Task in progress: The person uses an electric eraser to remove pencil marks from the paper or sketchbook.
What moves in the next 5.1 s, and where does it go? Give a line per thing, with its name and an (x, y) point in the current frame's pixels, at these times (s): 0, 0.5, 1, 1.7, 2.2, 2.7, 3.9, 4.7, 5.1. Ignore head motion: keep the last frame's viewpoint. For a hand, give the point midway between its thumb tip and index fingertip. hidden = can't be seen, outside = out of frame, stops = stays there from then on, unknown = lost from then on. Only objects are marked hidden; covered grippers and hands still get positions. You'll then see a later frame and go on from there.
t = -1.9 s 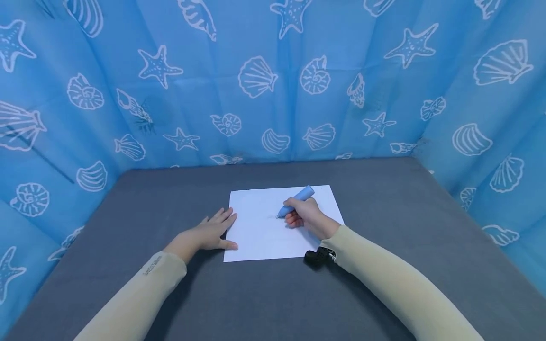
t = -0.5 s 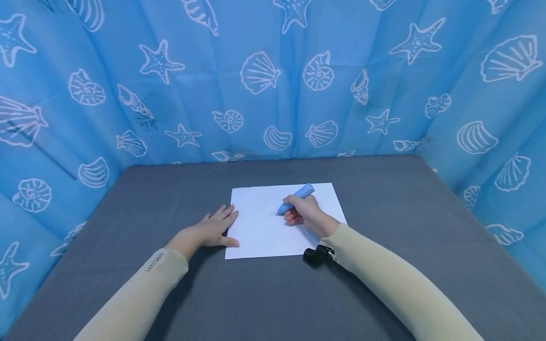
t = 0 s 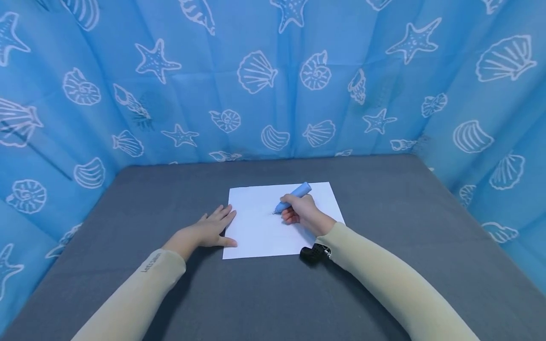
blue electric eraser: (293, 197) (292, 196) (291, 196) (286, 198) (286, 198) (290, 198) (296, 196) (327, 189) (328, 196)
right hand: (287, 204) (286, 204) (284, 204) (282, 204) (281, 205) (284, 204) (291, 198) (319, 191) (322, 200)

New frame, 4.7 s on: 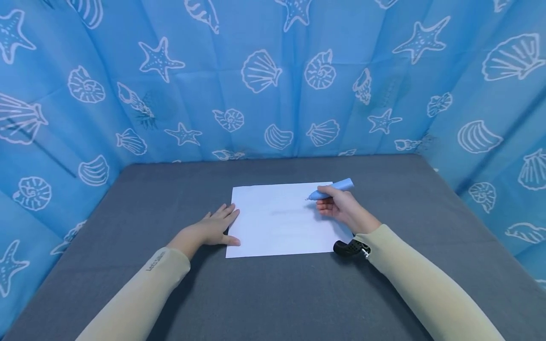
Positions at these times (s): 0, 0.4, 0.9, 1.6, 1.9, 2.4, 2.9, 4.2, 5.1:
blue electric eraser: (330, 189) (331, 196) (332, 198) (331, 199) (330, 199) (332, 196) (330, 197) (292, 200) (291, 197)
right hand: (322, 191) (325, 200) (325, 202) (325, 203) (324, 204) (325, 202) (323, 202) (287, 204) (283, 205)

